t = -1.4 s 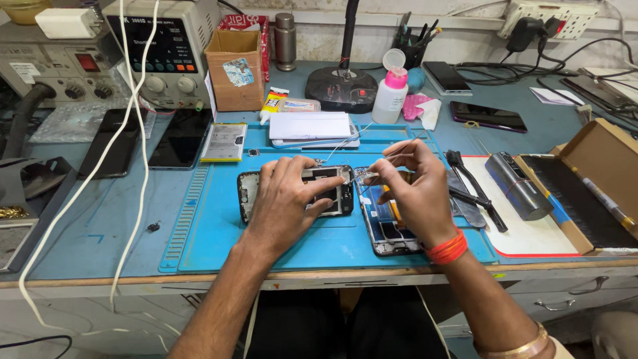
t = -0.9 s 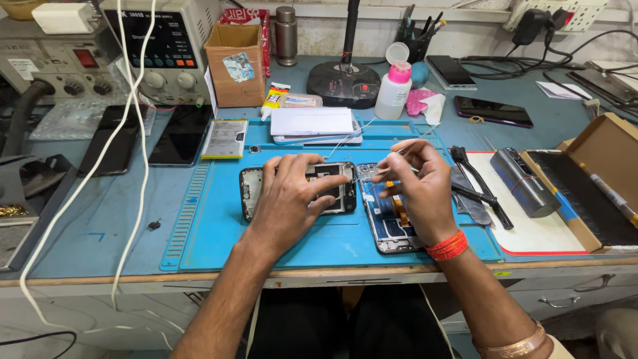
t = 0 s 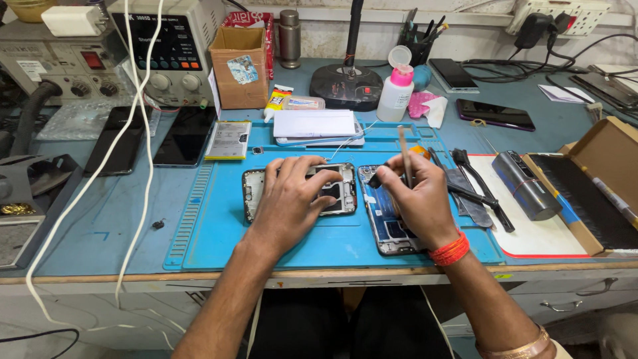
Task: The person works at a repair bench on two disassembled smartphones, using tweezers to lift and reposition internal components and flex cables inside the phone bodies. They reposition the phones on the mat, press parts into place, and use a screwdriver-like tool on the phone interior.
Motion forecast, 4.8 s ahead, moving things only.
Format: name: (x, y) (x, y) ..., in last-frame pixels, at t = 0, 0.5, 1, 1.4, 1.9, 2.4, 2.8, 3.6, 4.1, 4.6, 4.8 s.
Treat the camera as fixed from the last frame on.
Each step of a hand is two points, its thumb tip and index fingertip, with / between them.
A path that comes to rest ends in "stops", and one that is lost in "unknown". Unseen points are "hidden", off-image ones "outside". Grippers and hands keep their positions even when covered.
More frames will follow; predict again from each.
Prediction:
black phone frame with silver interior: (299, 193) (291, 193) (288, 188) (258, 132) (269, 196) stops
metal tweezers: (406, 160) (419, 158) (418, 159) (416, 159) (414, 160) (412, 160) (416, 160) (419, 171) (422, 207) (417, 220) (416, 222)
small black phone component: (375, 181) (383, 176) (381, 175) (380, 175) (378, 178) (370, 178) (372, 175) (371, 179) (382, 220) (381, 245) (382, 245)
left hand: (332, 204)/(337, 179) (323, 203)/(325, 179) (316, 226)/(315, 173) (281, 175)/(273, 117) (291, 228)/(298, 180) (317, 211)/(319, 170) (364, 181)/(365, 170) (355, 176)/(365, 179) (366, 224)/(371, 208) (367, 247)/(380, 219) (368, 246)/(379, 219)
right hand: (379, 171)/(385, 174) (391, 166)/(397, 170) (390, 165)/(395, 170) (389, 166)/(395, 170) (387, 167)/(390, 171) (381, 172)/(387, 172) (382, 172)/(386, 169) (388, 182)/(383, 173) (402, 226)/(400, 212) (402, 242)/(396, 235) (400, 242)/(398, 233)

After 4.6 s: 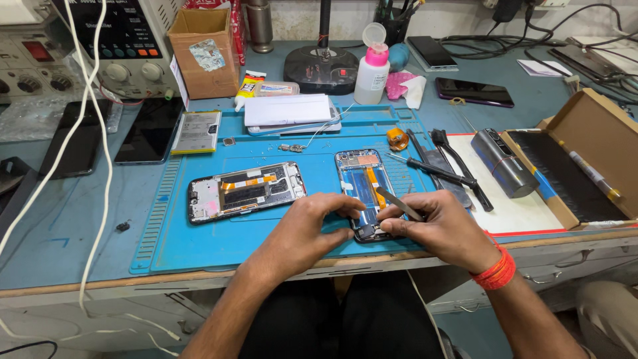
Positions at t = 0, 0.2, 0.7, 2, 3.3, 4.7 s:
opened phone with blue interior: (368, 194) (368, 194) (368, 194) (367, 192) (370, 186) (362, 135)
metal tweezers: (401, 204) (399, 206) (396, 209) (375, 202) (420, 179) (402, 170)
small black phone component: (366, 231) (366, 231) (367, 233) hidden (367, 227) (358, 202)
left hand: (351, 235)/(362, 206) (352, 234)/(361, 206) (357, 233)/(359, 220) (365, 233)/(362, 225) (371, 240)/(362, 198) (362, 200)/(349, 159)
right hand: (387, 228)/(381, 220) (385, 228)/(382, 218) (383, 233)/(385, 225) (371, 231)/(380, 225) (404, 206)/(409, 172) (377, 197)/(370, 184)

